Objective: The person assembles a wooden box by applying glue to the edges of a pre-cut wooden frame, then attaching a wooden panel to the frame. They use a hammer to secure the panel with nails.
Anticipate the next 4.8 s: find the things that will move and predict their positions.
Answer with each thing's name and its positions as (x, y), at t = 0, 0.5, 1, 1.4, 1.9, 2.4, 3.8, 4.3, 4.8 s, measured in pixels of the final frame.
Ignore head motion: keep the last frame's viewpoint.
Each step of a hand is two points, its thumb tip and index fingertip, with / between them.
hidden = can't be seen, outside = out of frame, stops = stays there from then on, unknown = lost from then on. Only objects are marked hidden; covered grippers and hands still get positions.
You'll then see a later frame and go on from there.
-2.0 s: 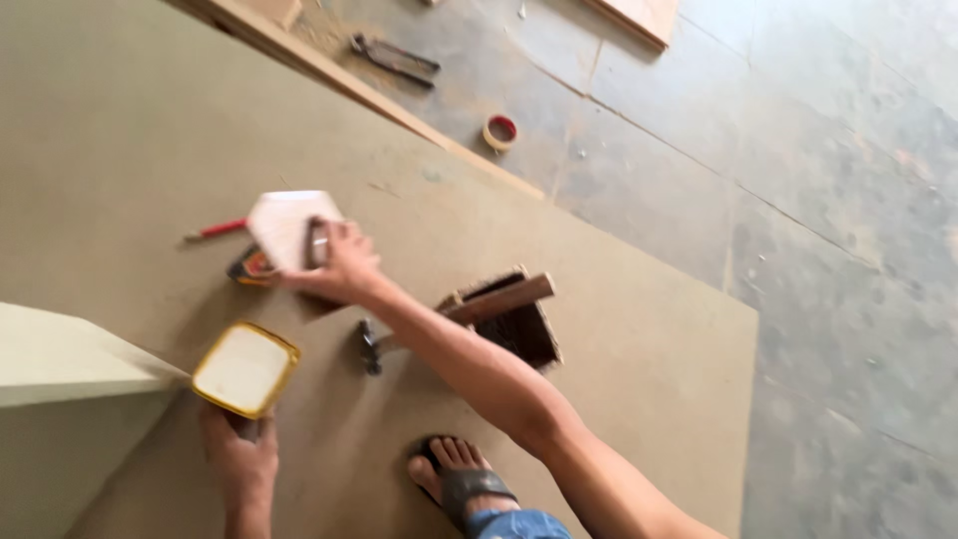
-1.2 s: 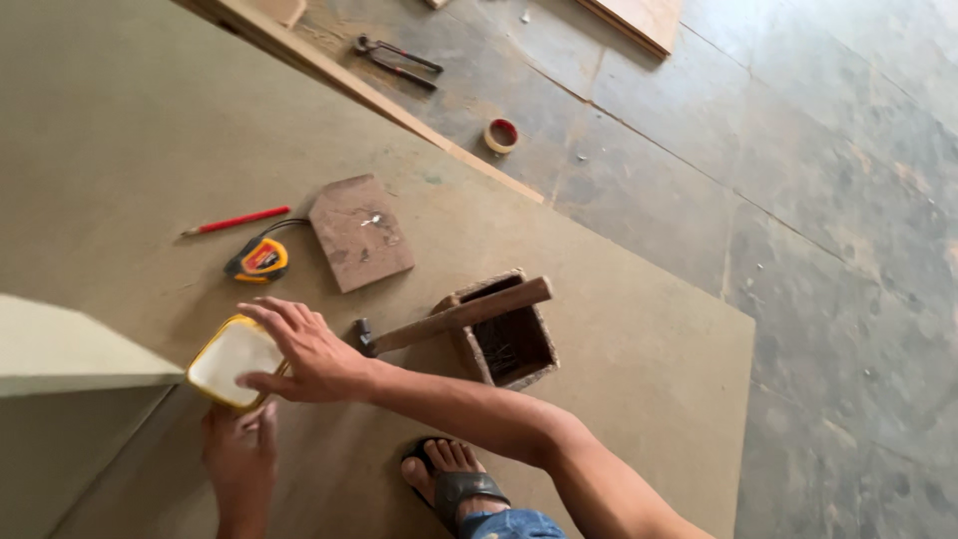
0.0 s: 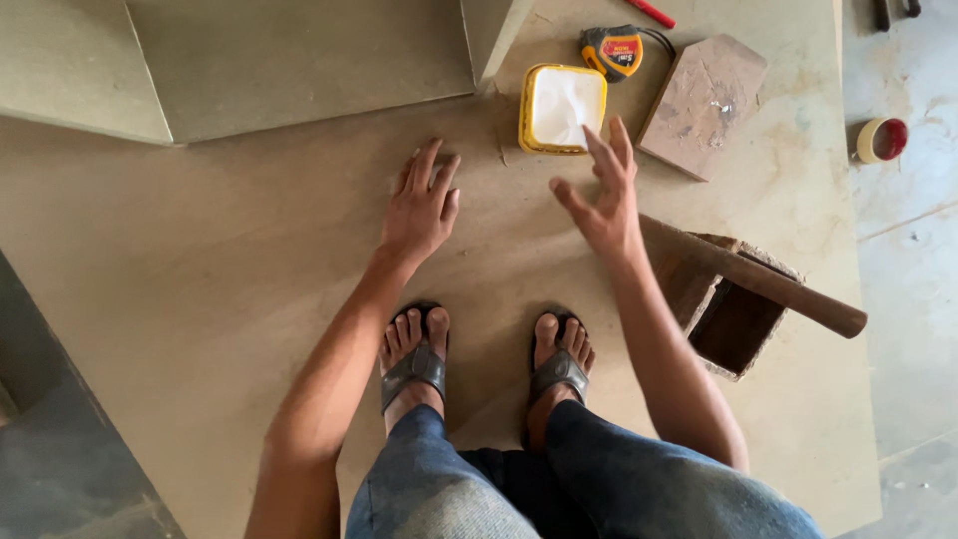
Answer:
left hand: (455, 194)/(454, 160) (324, 189)/(312, 165) (306, 177)/(271, 143) (313, 179)/(281, 144) (307, 174)/(272, 137) (305, 174)/(273, 140) (287, 204)/(243, 166) stops
right hand: (552, 184)/(588, 126) (517, 181)/(469, 135) outside outside outside outside outside outside outside

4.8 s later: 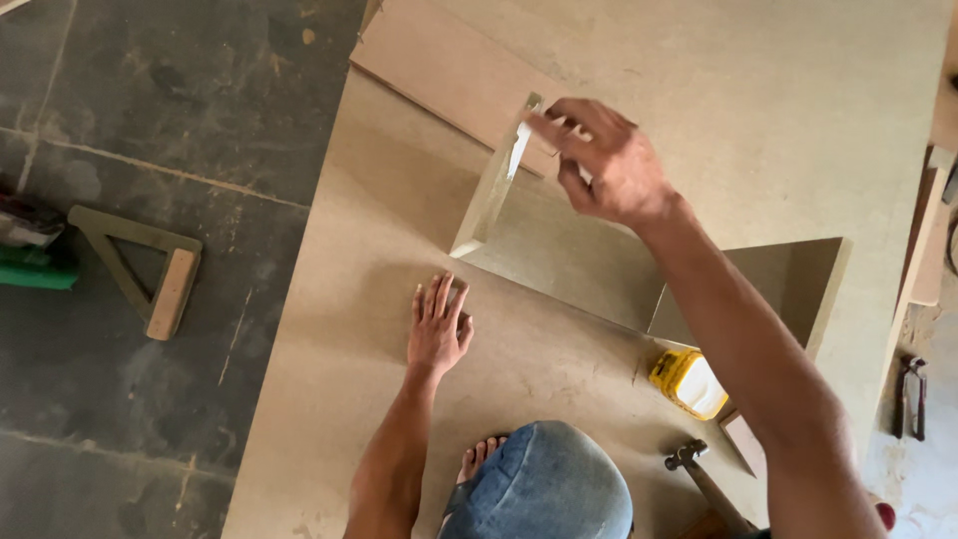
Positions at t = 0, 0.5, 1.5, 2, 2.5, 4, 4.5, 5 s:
right hand: (578, 151)/(537, 117) (577, 135)/(528, 102) (531, 230)/(498, 218) (534, 221)/(490, 175) (524, 247)/(485, 200) (513, 251)/(475, 223) (555, 164)/(526, 113) unknown

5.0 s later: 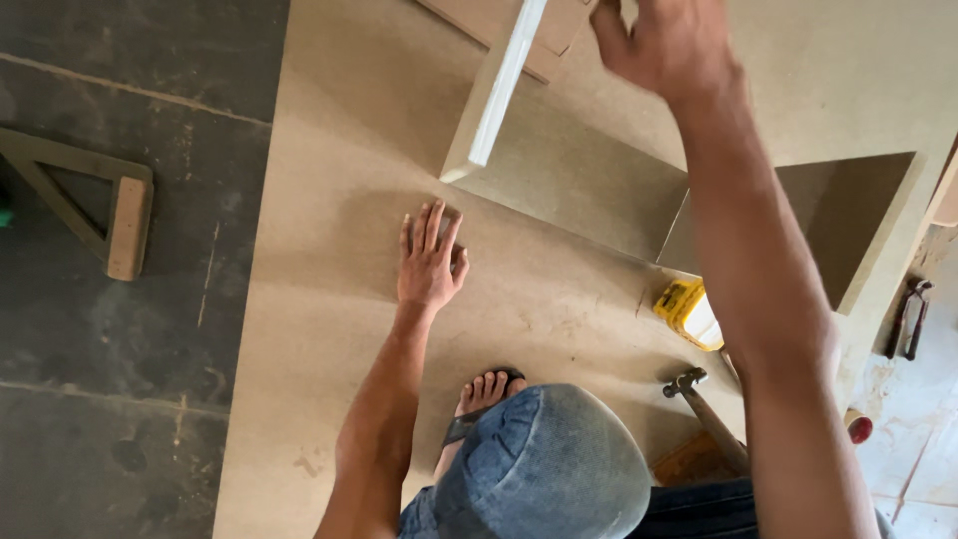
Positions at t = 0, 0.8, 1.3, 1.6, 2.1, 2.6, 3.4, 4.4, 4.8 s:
U-shaped wooden frame: (576, 177) (576, 177) (576, 177) (576, 177) (635, 233) (612, 218) (563, 174) (507, 182) (507, 182)
left hand: (462, 253)/(455, 213) (464, 254)/(457, 214) (463, 254)/(454, 220) (461, 252)/(458, 218) (580, 250)/(630, 167) (571, 248)/(633, 164) (498, 212)/(554, 143) (515, 264)/(517, 230) (533, 267)/(541, 232)

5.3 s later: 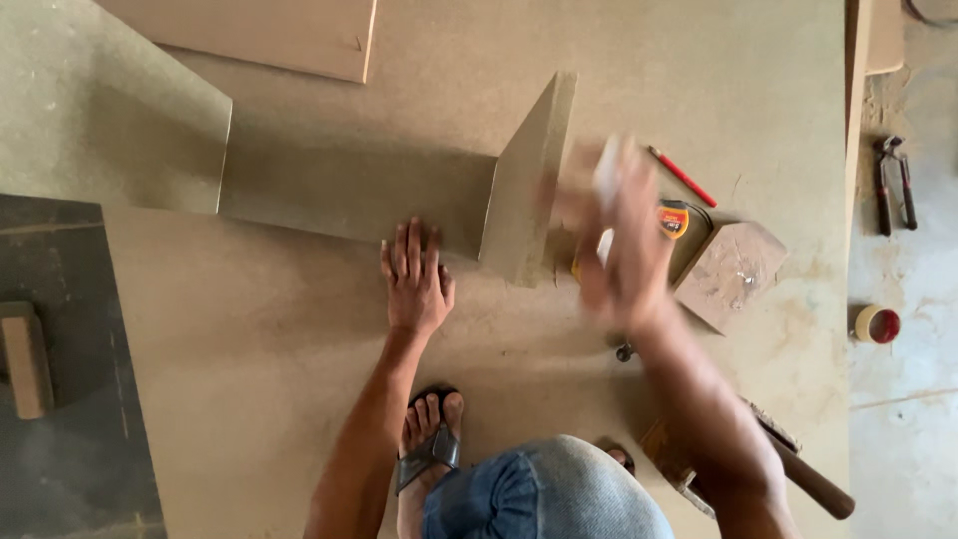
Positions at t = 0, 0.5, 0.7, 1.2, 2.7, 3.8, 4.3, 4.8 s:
right hand: (606, 255)/(623, 174) (593, 209)/(586, 109) (573, 199)/(568, 106) (604, 219)/(574, 113) (608, 161)/(570, 117) (625, 120)/(564, 83) (618, 144)/(564, 87) (569, 229)/(535, 198)

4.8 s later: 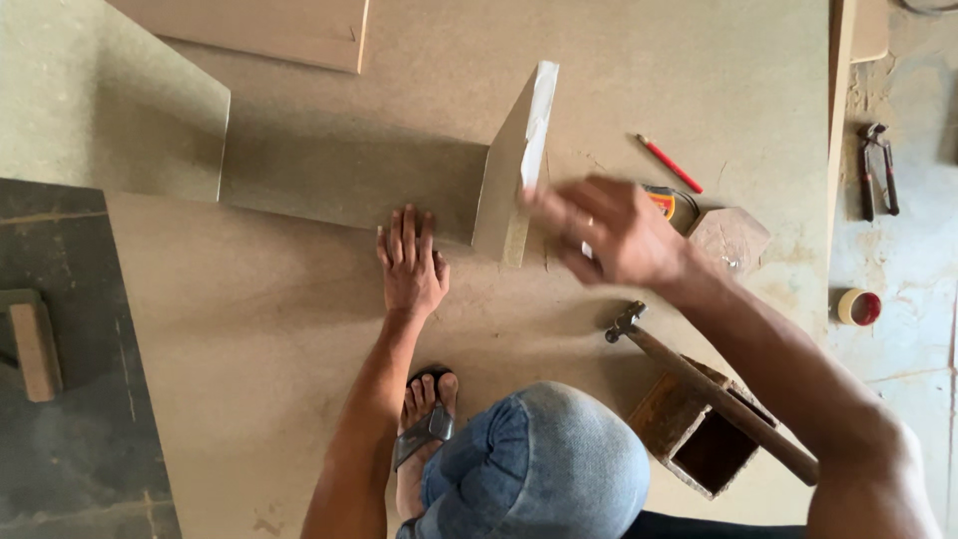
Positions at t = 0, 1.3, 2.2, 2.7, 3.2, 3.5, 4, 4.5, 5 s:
right hand: (556, 212)/(523, 182) (560, 285)/(497, 255) (578, 187)/(534, 152) (614, 113)/(576, 59) (608, 80)/(596, 66) (561, 255)/(528, 205) (553, 312)/(509, 289) (561, 227)/(512, 180) (633, 217)/(629, 200)

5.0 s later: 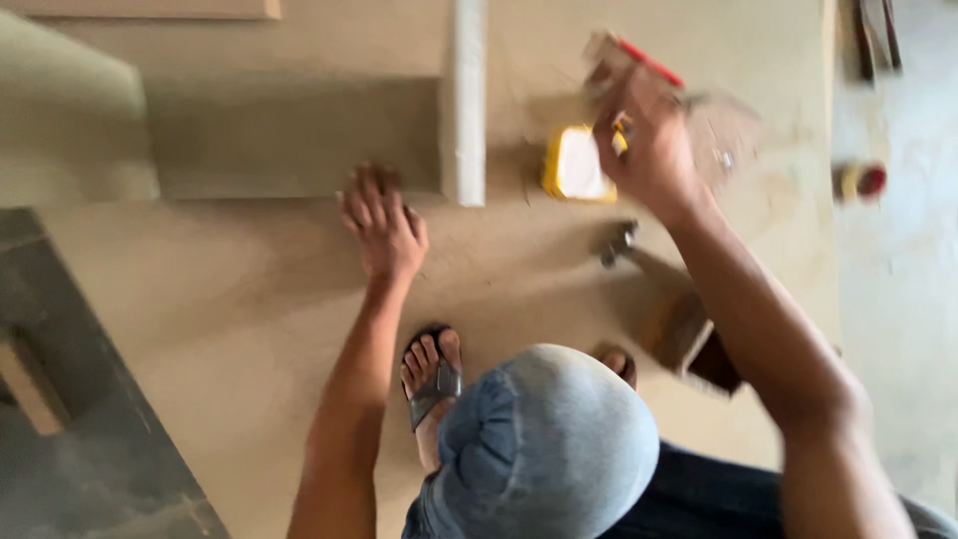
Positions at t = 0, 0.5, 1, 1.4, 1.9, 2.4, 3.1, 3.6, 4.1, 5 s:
brown wooden block with cut corners: (721, 142) (708, 155) (732, 123) (592, 135) (618, 136) (721, 153) stops
yellow tub of white glue: (581, 165) (581, 165) (581, 165) (607, 167) (642, 171) (678, 174) (671, 179) stops
left hand: (408, 206)/(387, 166) (433, 205)/(406, 165) (449, 171)/(425, 125) (446, 161)/(426, 110) (428, 187)/(416, 141) (347, 219)/(328, 184) (351, 227)/(336, 192) (346, 227)/(329, 197) (312, 230)/(270, 198) (314, 235)/(269, 201)
right hand: (606, 118)/(598, 98) (679, 143)/(790, 129) (672, 138)/(794, 144) (533, 185)/(642, 128) (592, 191)/(621, 121) (676, 190)/(755, 144) (723, 176)/(773, 147) (655, 274)/(548, 148) outside (43, 45)/outside

